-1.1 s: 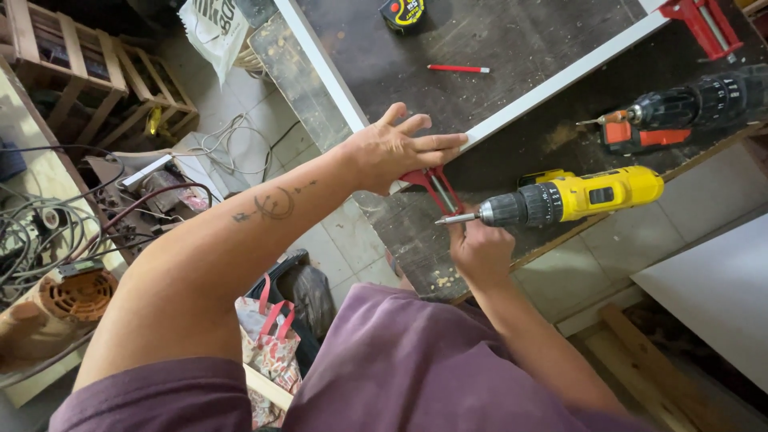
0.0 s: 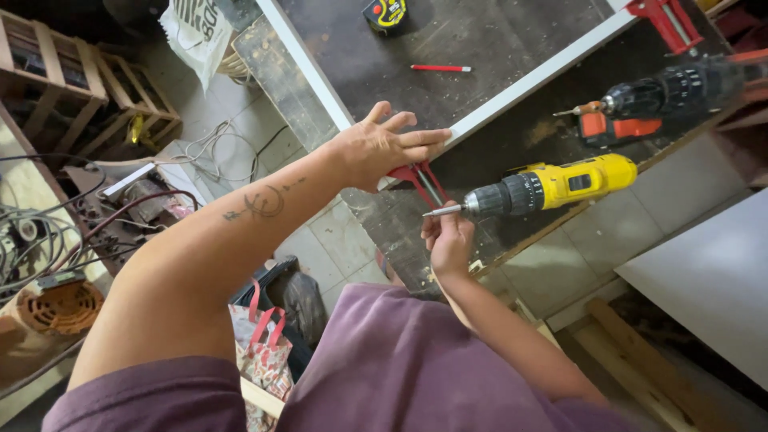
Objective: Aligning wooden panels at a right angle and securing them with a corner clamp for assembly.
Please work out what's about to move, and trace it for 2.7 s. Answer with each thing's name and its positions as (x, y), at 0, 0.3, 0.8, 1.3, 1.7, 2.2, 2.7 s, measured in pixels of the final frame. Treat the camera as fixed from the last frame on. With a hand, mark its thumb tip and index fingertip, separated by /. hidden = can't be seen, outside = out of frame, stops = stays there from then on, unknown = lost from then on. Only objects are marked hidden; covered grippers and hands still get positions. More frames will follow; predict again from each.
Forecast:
red corner clamp: (410, 174) (413, 172) (394, 168) stops
left hand: (371, 180)/(441, 149) (369, 187)/(439, 150) (413, 241)/(412, 223) (706, 327)/(694, 319) outside outside outside
right hand: (453, 200)/(423, 228) (461, 213)/(419, 223) (558, 272)/(522, 278) outside/(741, 265) outside outside outside

